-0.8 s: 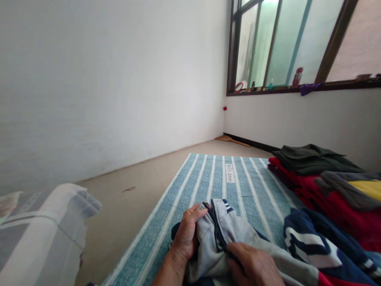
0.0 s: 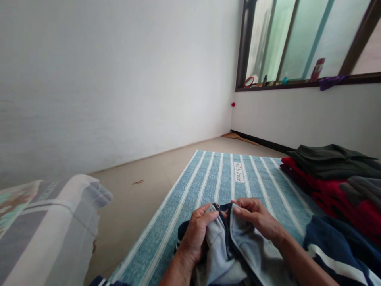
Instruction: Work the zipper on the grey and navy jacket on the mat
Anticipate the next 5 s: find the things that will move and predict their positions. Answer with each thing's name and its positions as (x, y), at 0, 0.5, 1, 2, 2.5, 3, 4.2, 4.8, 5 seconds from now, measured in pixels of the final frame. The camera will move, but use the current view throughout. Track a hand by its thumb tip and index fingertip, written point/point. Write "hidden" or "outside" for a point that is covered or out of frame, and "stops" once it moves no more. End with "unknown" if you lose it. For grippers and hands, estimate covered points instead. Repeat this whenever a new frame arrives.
grey, red and navy zip jacket: (244, 256) (246, 260) (246, 264) (247, 267) (248, 267) (246, 268) (248, 264) (246, 266) (248, 267)
left hand: (221, 213)/(223, 214) (224, 215)/(226, 217) (227, 221)/(228, 230) (231, 230)/(232, 236) (233, 239)/(233, 244) (235, 242)/(235, 246) (234, 227)/(235, 222) (233, 229)/(233, 228) (233, 227)/(234, 228)
right hand: (234, 210)/(237, 220) (238, 220)/(244, 231) (236, 224)/(245, 236) (236, 229)/(242, 238) (235, 226)/(241, 237) (233, 222)/(239, 235) (236, 220)/(238, 231) stops

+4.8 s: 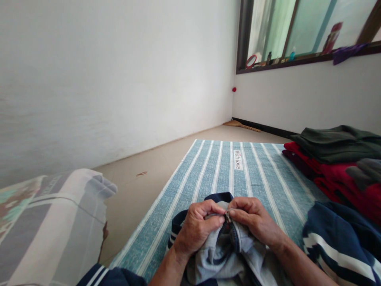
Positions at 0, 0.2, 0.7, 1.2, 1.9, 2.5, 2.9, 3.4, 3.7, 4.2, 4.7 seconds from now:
grey, red and navy zip jacket: (237, 257) (238, 258) (240, 260) (240, 259) (238, 262) (235, 262) (225, 262) (227, 263) (226, 265) (228, 267) (232, 261)
left hand: (225, 220)/(225, 219) (225, 219)/(226, 219) (227, 221)/(228, 219) (227, 219)/(227, 223) (230, 217)/(226, 227) (229, 216)/(226, 220) (223, 208)/(219, 214) (224, 208)/(220, 216) (222, 207)/(221, 217) (215, 191)/(214, 199) (206, 164)/(205, 172)
right hand: (228, 211)/(231, 222) (227, 212)/(232, 222) (231, 226)/(233, 223) (230, 217)/(234, 222) (231, 217)/(233, 215) (229, 219)/(233, 214) (227, 221)/(217, 220) (224, 216)/(222, 224) (225, 218)/(226, 230) (226, 213)/(224, 224) (242, 216)/(244, 228)

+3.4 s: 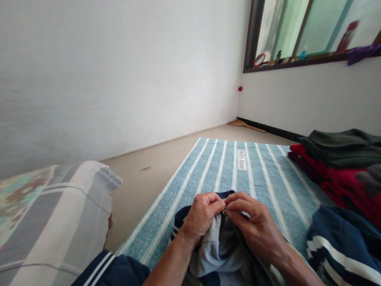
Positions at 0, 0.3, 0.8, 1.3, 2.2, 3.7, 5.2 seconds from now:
grey, red and navy zip jacket: (229, 257) (229, 259) (230, 261) (235, 256) (258, 260) (261, 259) (263, 250)
left hand: (228, 205)/(224, 213) (226, 203)/(224, 214) (219, 188)/(218, 196) (211, 161)/(210, 169) (206, 154)/(205, 152) (216, 181)/(217, 179) outside
right hand: (228, 212)/(226, 220) (229, 214)/(230, 226) (230, 210)/(228, 220) (246, 213)/(248, 225) outside outside outside

